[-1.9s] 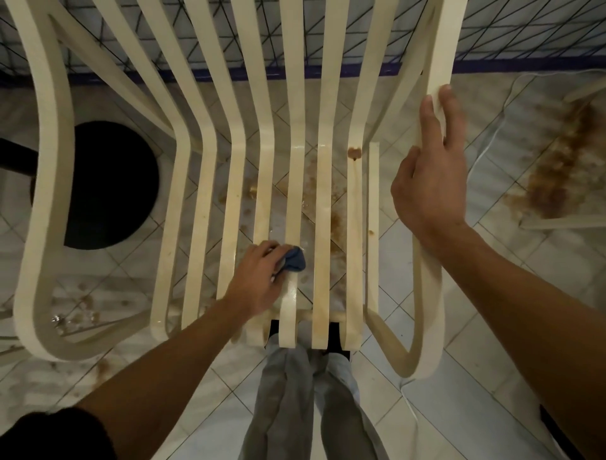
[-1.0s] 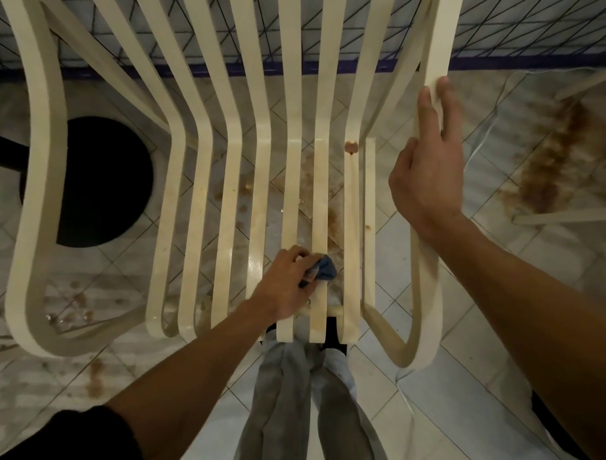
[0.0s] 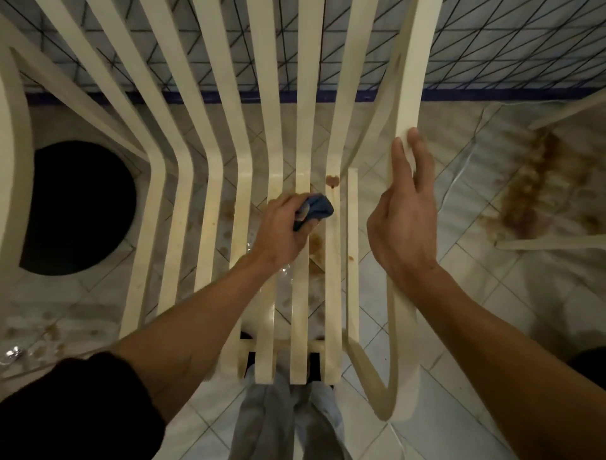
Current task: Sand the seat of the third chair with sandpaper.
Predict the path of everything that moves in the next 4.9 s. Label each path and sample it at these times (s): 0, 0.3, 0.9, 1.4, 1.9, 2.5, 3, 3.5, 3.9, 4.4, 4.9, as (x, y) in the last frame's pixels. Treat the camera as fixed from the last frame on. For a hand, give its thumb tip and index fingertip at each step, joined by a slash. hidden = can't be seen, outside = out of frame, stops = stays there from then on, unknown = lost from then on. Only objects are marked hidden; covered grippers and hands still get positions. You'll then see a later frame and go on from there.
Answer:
blue cloth: (315, 208) (337, 158) (335, 195) (334, 234) (338, 244) (340, 282) (341, 274) (343, 348) (344, 296) (341, 363) (332, 404)
left hand: (314, 223)/(312, 198) (331, 173)/(333, 151) (328, 203)/(326, 201) (323, 239)/(331, 235) (330, 247)/(337, 237) (332, 284)/(338, 271) (334, 282)/(343, 266) (337, 352)/(347, 336) (337, 298)/(346, 280) (332, 376)/(336, 347) (324, 430)/(336, 404)
right hand: (402, 189)/(406, 137) (401, 184)/(402, 136) (391, 181)/(407, 141) (399, 179)/(405, 135) (403, 185)/(405, 139) stops

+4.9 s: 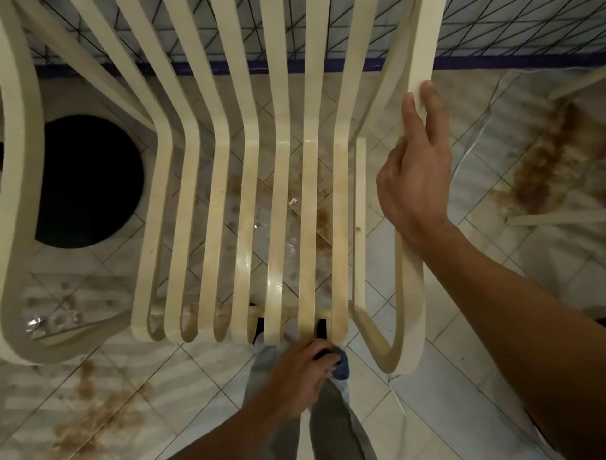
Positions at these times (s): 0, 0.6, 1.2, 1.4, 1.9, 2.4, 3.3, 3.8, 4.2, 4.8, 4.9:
blue cloth: (337, 363) (278, 325) (354, 327) (344, 367) (212, 212) (224, 204) (243, 183) (248, 283) (160, 240) (210, 279) (222, 285)
left hand: (329, 387)/(341, 363) (270, 338)/(270, 317) (348, 368)/(359, 336) (340, 377)/(353, 358) (204, 221)/(198, 207) (207, 208)/(214, 197) (225, 190)/(231, 177) (226, 291)/(238, 275) (143, 251)/(143, 231) (189, 291)/(190, 272) (202, 299)/(206, 280)
right hand: (410, 142)/(417, 91) (409, 139)/(417, 91) (410, 143)/(418, 92) (405, 143)/(416, 91) (291, 224)/(285, 199) (268, 249)/(271, 211) stops

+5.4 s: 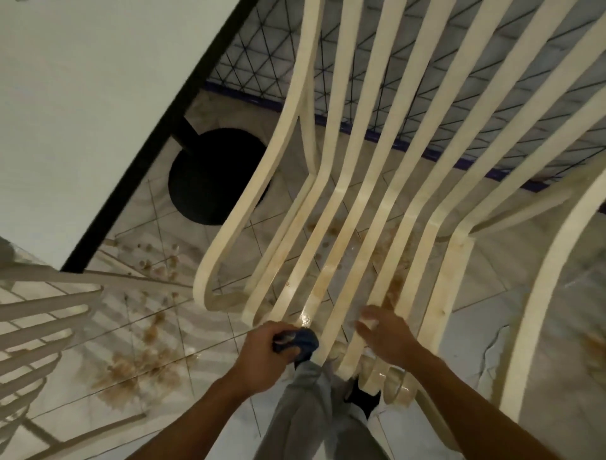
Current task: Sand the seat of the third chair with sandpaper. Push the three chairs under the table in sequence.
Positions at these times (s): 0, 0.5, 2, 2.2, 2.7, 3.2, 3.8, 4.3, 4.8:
blue cloth: (298, 343) (217, 309) (101, 174) (61, 160) (54, 167) stops
cream slatted armchair: (383, 223) (383, 223) (383, 223) (383, 223) (383, 223) (383, 223) (377, 223) (383, 225) (371, 233)
left hand: (296, 350)/(300, 331) (137, 331)/(134, 295) outside outside (143, 289)/(149, 251) (198, 298)/(191, 272) (205, 267)/(197, 266) (202, 231)/(201, 209) (326, 433)/(318, 449)
right hand: (353, 322)/(355, 310) (162, 300)/(167, 300) (59, 150)/(65, 126) (86, 155)/(92, 141) (336, 327)/(329, 310) (482, 383)/(492, 366) (482, 423)/(505, 413) (400, 417)/(418, 419) (413, 366)/(399, 377)

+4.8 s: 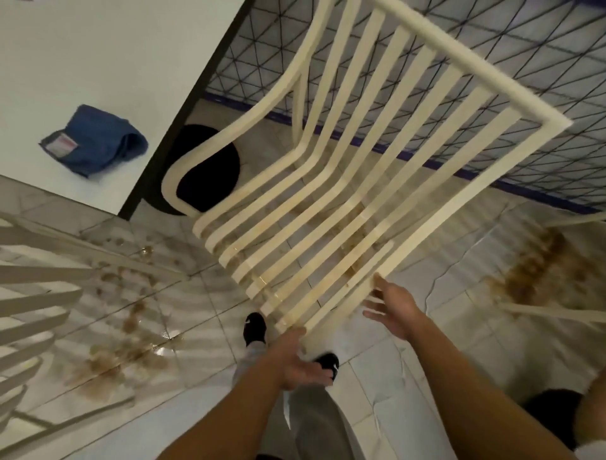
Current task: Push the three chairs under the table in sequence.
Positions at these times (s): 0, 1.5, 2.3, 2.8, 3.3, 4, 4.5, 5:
cream slatted armchair: (336, 199) (358, 192) (348, 161) (337, 154) stops
cream slatted armchair: (38, 299) (38, 299) (38, 299) (38, 299) (38, 299) (38, 299) outside outside
left hand: (320, 329)/(312, 350) (221, 247)/(223, 256) (223, 174)/(218, 168) (217, 179)/(219, 170) (63, 235)/(80, 220) outside outside outside
right hand: (373, 274)/(364, 286) (315, 257)/(307, 265) (302, 205)/(292, 209) (301, 199)/(295, 207) (195, 230)/(186, 231) outside outside outside

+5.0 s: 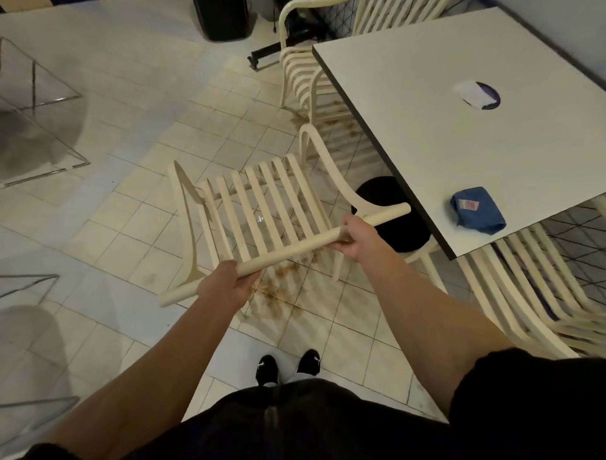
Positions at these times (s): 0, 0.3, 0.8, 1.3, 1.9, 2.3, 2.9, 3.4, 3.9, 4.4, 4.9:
cream slatted armchair: (270, 223) (271, 221) (290, 213) (287, 208) (285, 207) (286, 203) (281, 209) (303, 218) (319, 217) (324, 215) (330, 210)
left hand: (229, 254)/(230, 255) (228, 253)/(227, 255) (210, 213)/(203, 217) (185, 180)/(180, 183) (204, 158)/(202, 166) (192, 180)/(190, 185) (162, 184)/(171, 189) (173, 160)/(186, 163) (206, 144)/(222, 148) (224, 138)/(232, 141) (195, 45)/(201, 46)
right hand: (339, 222)/(345, 223) (334, 232)/(337, 231) (310, 236)/(316, 238) (276, 216)/(276, 220) (291, 211)/(300, 247) (250, 199)/(260, 212) (234, 214)/(235, 229) (225, 211)/(220, 226) (248, 211)/(265, 209) (264, 193)/(257, 207) (228, 80)/(225, 88)

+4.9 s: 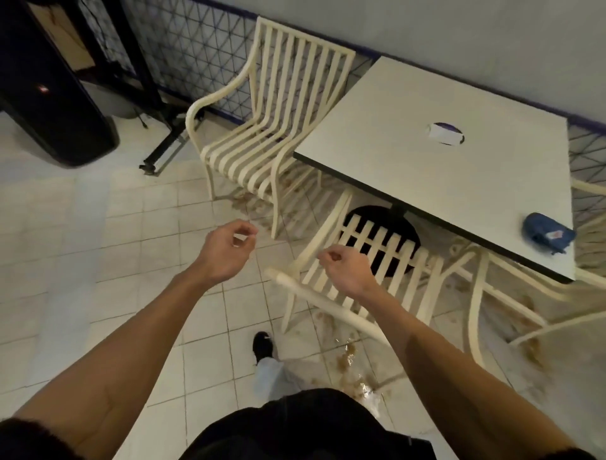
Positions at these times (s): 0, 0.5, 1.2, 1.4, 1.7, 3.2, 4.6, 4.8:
cream slatted armchair: (270, 131) (270, 131) (270, 131) (270, 131) (272, 118) (263, 128) (268, 133) (275, 135)
left hand: (254, 234)/(259, 231) (187, 142)/(190, 138) (166, 95)/(168, 93) (178, 88)/(181, 89) (197, 86)/(198, 89) (204, 126)/(204, 134) (232, 133)/(235, 137) (240, 137)/(243, 139)
right hand: (324, 253)/(317, 261) (260, 170)/(257, 173) (230, 130)/(240, 135) (240, 129)/(248, 134) (265, 132)/(280, 139) (310, 132)/(317, 131) (244, 155)/(244, 158) (267, 162)/(266, 163)

